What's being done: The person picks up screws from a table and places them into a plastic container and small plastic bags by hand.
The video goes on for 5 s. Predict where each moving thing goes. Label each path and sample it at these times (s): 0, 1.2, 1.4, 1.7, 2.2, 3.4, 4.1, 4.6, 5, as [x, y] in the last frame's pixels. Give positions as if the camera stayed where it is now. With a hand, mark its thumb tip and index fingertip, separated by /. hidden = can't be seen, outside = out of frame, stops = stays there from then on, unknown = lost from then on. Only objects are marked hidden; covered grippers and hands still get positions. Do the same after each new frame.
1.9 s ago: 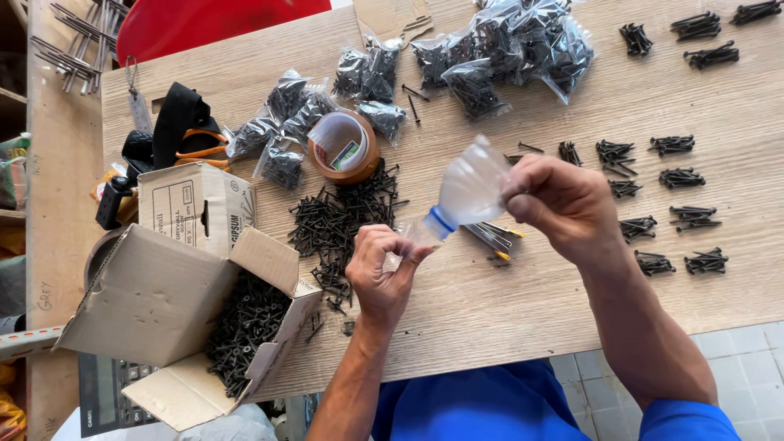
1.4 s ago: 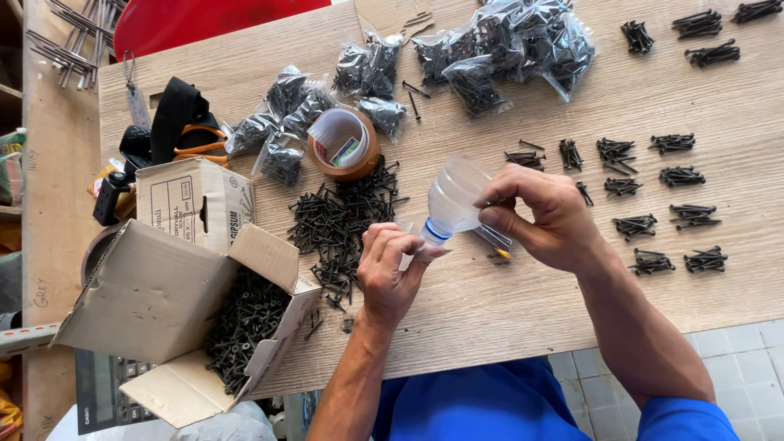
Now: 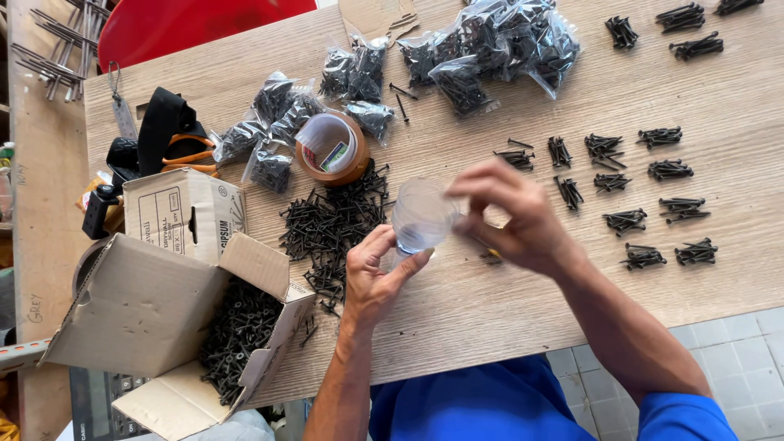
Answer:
clear bottle-top funnel: [421, 214] [431, 202] [437, 198] [437, 198] [395, 203] [456, 166] [460, 171] [425, 161] [454, 171]
small clear plastic bag: [394, 256] [403, 237] [406, 230] [396, 227] hidden hidden [412, 205] hidden hidden
bunch of black screws: [514, 159] [494, 161] [479, 173] [444, 203] [398, 216] hidden hidden hidden hidden
bunch of black screws: [559, 151] [559, 151] [559, 151] [559, 151] [559, 151] [528, 149] [463, 174] [414, 172] hidden
bunch of black screws: [568, 192] [568, 192] [568, 192] [568, 192] [568, 192] hidden hidden [550, 184] [525, 175]
left hand: [427, 254]/[419, 234] [427, 230]/[410, 206] [431, 227]/[418, 200] [431, 226]/[420, 192] [422, 231]/[403, 202] [434, 192]/[426, 162] [454, 203]/[440, 167] [434, 195]/[418, 167] [434, 189]/[424, 164]
right hand: [450, 220]/[446, 197] [484, 173]/[486, 163] [464, 187]/[458, 171] [472, 167]/[474, 153] [482, 156]/[481, 153] [521, 157]/[522, 147] [518, 154]/[520, 138] [545, 193]/[548, 172] [518, 187]/[526, 178]

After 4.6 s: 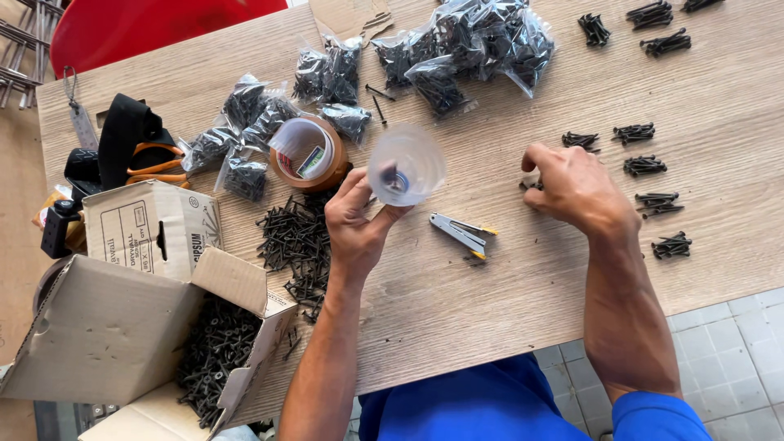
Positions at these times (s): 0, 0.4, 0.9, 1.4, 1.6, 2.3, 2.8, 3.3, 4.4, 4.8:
clear bottle-top funnel: [404, 167] [434, 175] [449, 188] [435, 177] [400, 166] [392, 165] [408, 177] [340, 159] [431, 187] [381, 187]
small clear plastic bag: hidden hidden hidden [389, 214] [369, 208] [353, 213] [361, 215] [323, 210] [379, 222] [393, 243]
bunch of black screws: [530, 185] [505, 176] [489, 177] [438, 183] [390, 181] hidden hidden hidden hidden hidden
single black screw: hidden hidden hidden [544, 204] [544, 204] [520, 199] [399, 178] [339, 170] hidden hidden
single black screw: hidden hidden hidden [431, 124] [431, 124] [431, 124] [431, 124] hidden [433, 186] hidden
left hand: [415, 201]/[397, 173] [415, 194]/[403, 169] [429, 206]/[423, 181] [423, 205]/[405, 170] [407, 199]/[388, 170] [386, 198]/[362, 167] [399, 207]/[377, 170] [368, 194]/[340, 167] [419, 210]/[401, 177] [398, 213]/[379, 182]
right hand: [526, 193]/[528, 172] [499, 188]/[507, 178] [481, 175]/[484, 158] [553, 181]/[556, 170] [572, 201]/[575, 195] [519, 209]/[518, 195] [482, 147]/[503, 143] [426, 156]/[431, 155] [453, 175]/[473, 184] [524, 140]/[550, 141]

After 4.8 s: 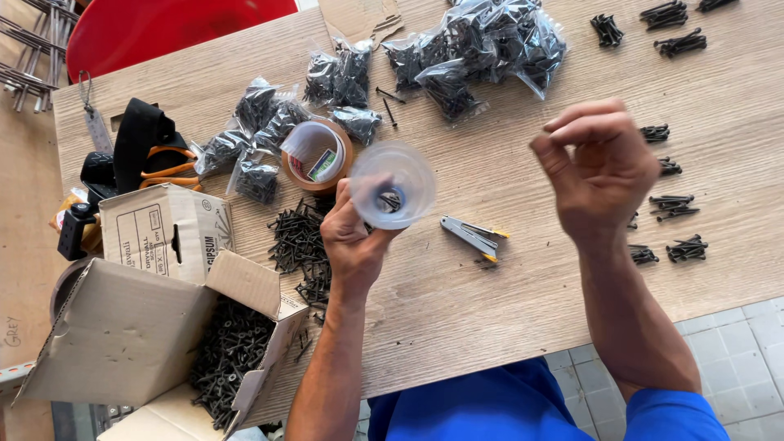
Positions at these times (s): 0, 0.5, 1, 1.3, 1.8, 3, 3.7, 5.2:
clear bottle-top funnel: [392, 187] [405, 209] [507, 284] [480, 249] [453, 215] [441, 262] [488, 260] [466, 285]
small clear plastic bag: [404, 243] [424, 273] [446, 304] [423, 297] [408, 280] [431, 308] [419, 305] [422, 276]
bunch of black screws: [632, 220] [632, 220] [613, 224] [556, 232] [520, 212] [437, 279] hidden hidden
bunch of black screws: [642, 254] [642, 254] [642, 254] [642, 254] [642, 254] [638, 255] [555, 245] [450, 276]
left hand: [409, 213]/[390, 182] [411, 255]/[412, 229] [474, 317]/[490, 291] [461, 285]/[461, 267] [441, 256]/[438, 241] [416, 302]/[427, 282] [466, 288]/[465, 274] [439, 300]/[464, 272]
right hand: [538, 139]/[564, 141] [615, 185]/[604, 171] [597, 235]/[595, 213] [536, 244]/[553, 224] [508, 215]/[521, 202] [638, 275]/[631, 248] [543, 253]/[552, 242] [497, 311]/[488, 285]

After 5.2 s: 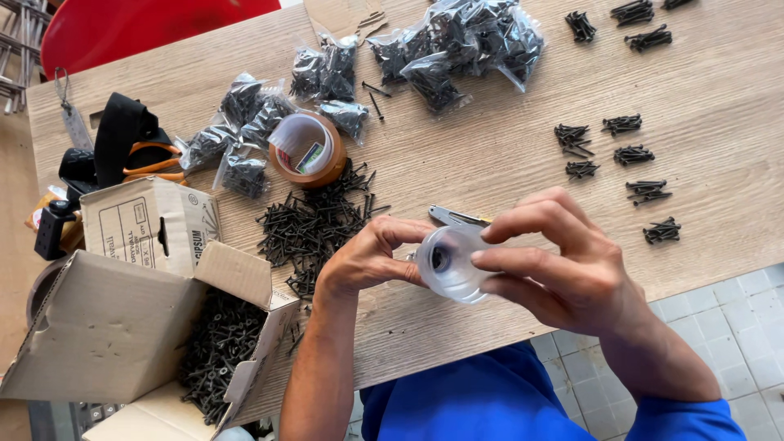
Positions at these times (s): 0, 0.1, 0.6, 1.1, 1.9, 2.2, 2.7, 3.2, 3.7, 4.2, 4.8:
clear bottle-top funnel: [456, 262] [455, 260] [503, 119] stops
small clear plastic bag: [413, 258] [412, 257] [433, 250] [402, 206] [404, 186] [409, 192] [412, 191] [406, 193] [413, 195] [411, 198] [412, 204]
left hand: [430, 281]/[453, 254] [429, 282]/[454, 253] [438, 242]/[446, 239] [396, 191]/[408, 179] [396, 177]/[396, 169] [398, 178]/[398, 173] [395, 178]/[395, 174] [395, 175]/[395, 162] [402, 180]/[402, 181] [395, 176]/[392, 165] [413, 193]/[403, 177]
right hand: [487, 282]/[477, 258] [482, 318]/[470, 271] [496, 137]/[504, 137] [421, 205]/[418, 172] [417, 177]/[422, 175] [418, 183]/[430, 179] [430, 170]/[436, 164] [418, 189]/[415, 172] [421, 181]/[421, 177] [417, 196]/[415, 179] [419, 189]/[418, 183]

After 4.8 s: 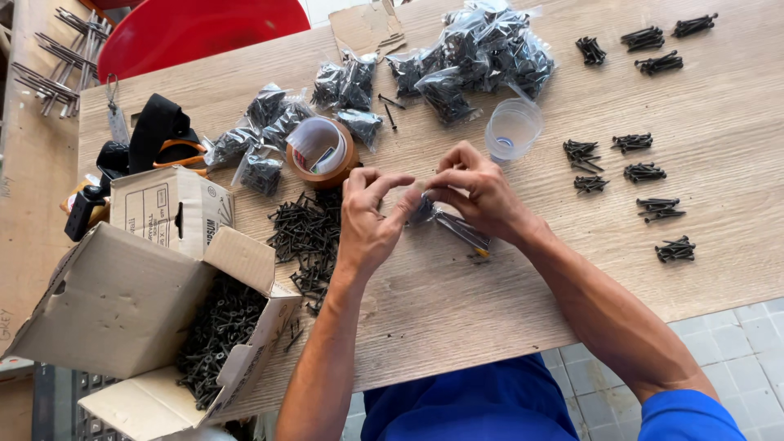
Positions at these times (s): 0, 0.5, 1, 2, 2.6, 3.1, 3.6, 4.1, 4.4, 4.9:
small clear plastic bag: [420, 206] [419, 203] [420, 202] [423, 204] [427, 208] [429, 210] [428, 204] [420, 193] [425, 179] [435, 175]
metal stapler with yellow tips: [463, 233] [463, 233] [463, 233] [450, 183] [450, 184] [445, 192] [473, 167] [456, 207] [460, 213] [460, 213]
left hand: [420, 193]/[412, 179] [419, 191]/[417, 183] [418, 187]/[415, 182] [419, 187]/[421, 182] [426, 193]/[427, 182] [444, 207]/[432, 193] [434, 195]/[433, 189] [404, 175]/[408, 173] [431, 196]/[413, 158] [422, 184]/[409, 161]
right hand: [428, 193]/[427, 187] [431, 185]/[434, 183] [434, 181]/[437, 174] [441, 200]/[438, 169] [439, 197]/[437, 178] [434, 201]/[433, 190] [459, 180]/[473, 155] [438, 241]/[426, 168] [425, 209]/[429, 169] [432, 197]/[441, 164]

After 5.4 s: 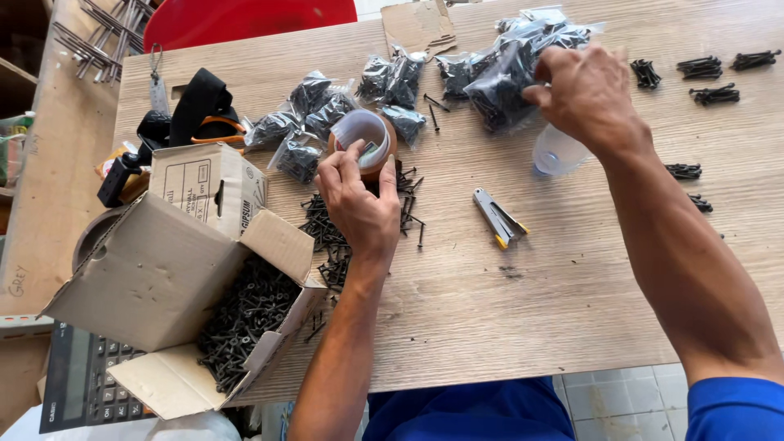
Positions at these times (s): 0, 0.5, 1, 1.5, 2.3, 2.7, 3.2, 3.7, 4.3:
clear bottle-top funnel: [560, 151] [560, 151] [560, 151] [560, 151] [560, 151] [556, 132] [559, 158] [539, 163] [528, 174]
small clear plastic bag: [514, 83] [523, 119] stops
small clear plastic bag: hidden [356, 141] [366, 148] [404, 189] [454, 211] [454, 207] [458, 205] [463, 208] [465, 208]
left hand: [391, 161]/[360, 142] [372, 154]/[370, 149] [382, 155]/[363, 167] [403, 175]/[386, 159] [475, 212]/[471, 208] [474, 204]/[467, 204] [476, 208]/[461, 195] [483, 215]/[468, 195] [485, 217]/[475, 195]
right hand: [520, 98]/[537, 87] [434, 160]/[439, 144] [427, 206]/[429, 189] [445, 218]/[452, 185] [514, 171]/[523, 149] [546, 161]/[559, 154] [603, 174]/[603, 157] [571, 182]/[573, 168] [547, 194]/[554, 189]

